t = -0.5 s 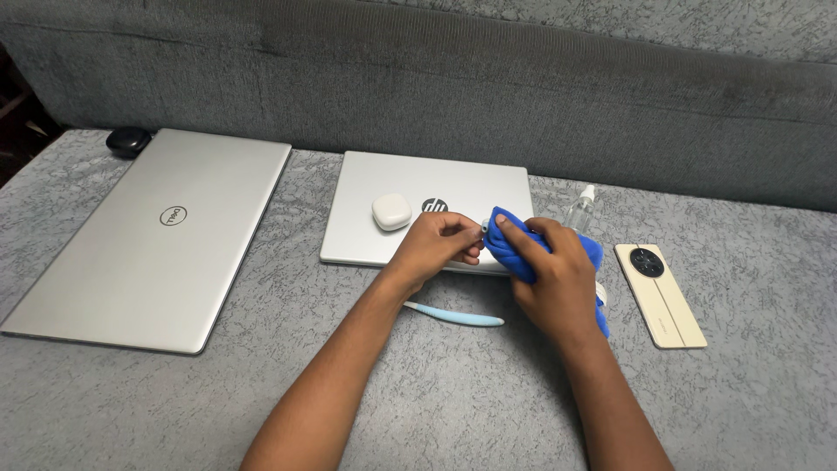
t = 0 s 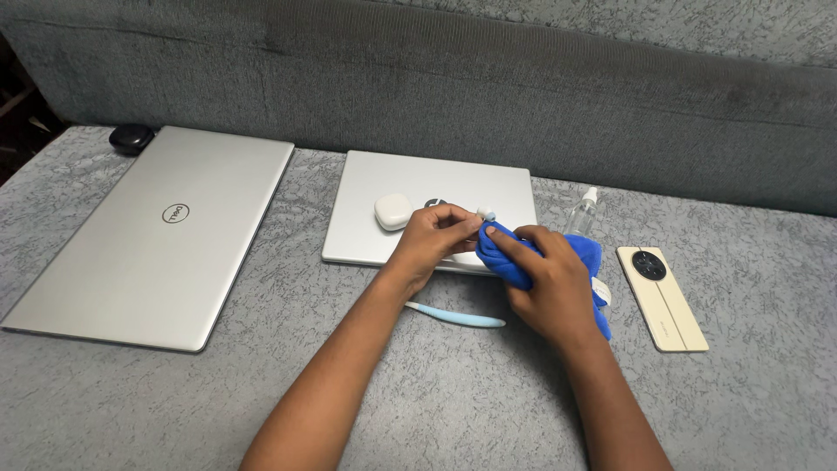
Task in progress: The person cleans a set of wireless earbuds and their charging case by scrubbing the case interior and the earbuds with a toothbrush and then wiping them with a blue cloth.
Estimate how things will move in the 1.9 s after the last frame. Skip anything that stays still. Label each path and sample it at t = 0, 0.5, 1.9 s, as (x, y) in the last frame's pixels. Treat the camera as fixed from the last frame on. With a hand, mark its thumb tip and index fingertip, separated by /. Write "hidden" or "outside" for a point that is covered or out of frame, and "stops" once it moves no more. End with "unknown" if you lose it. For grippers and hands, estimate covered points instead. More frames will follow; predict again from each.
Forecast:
blue cloth: (536, 259) (536, 259) (571, 283)
white earbud: (479, 225) (477, 225) (449, 226)
left hand: (475, 220)/(478, 224) (477, 232)/(480, 217) (450, 230)/(444, 218)
right hand: (513, 276)/(489, 231) (517, 276)/(492, 235) (521, 321)/(473, 287)

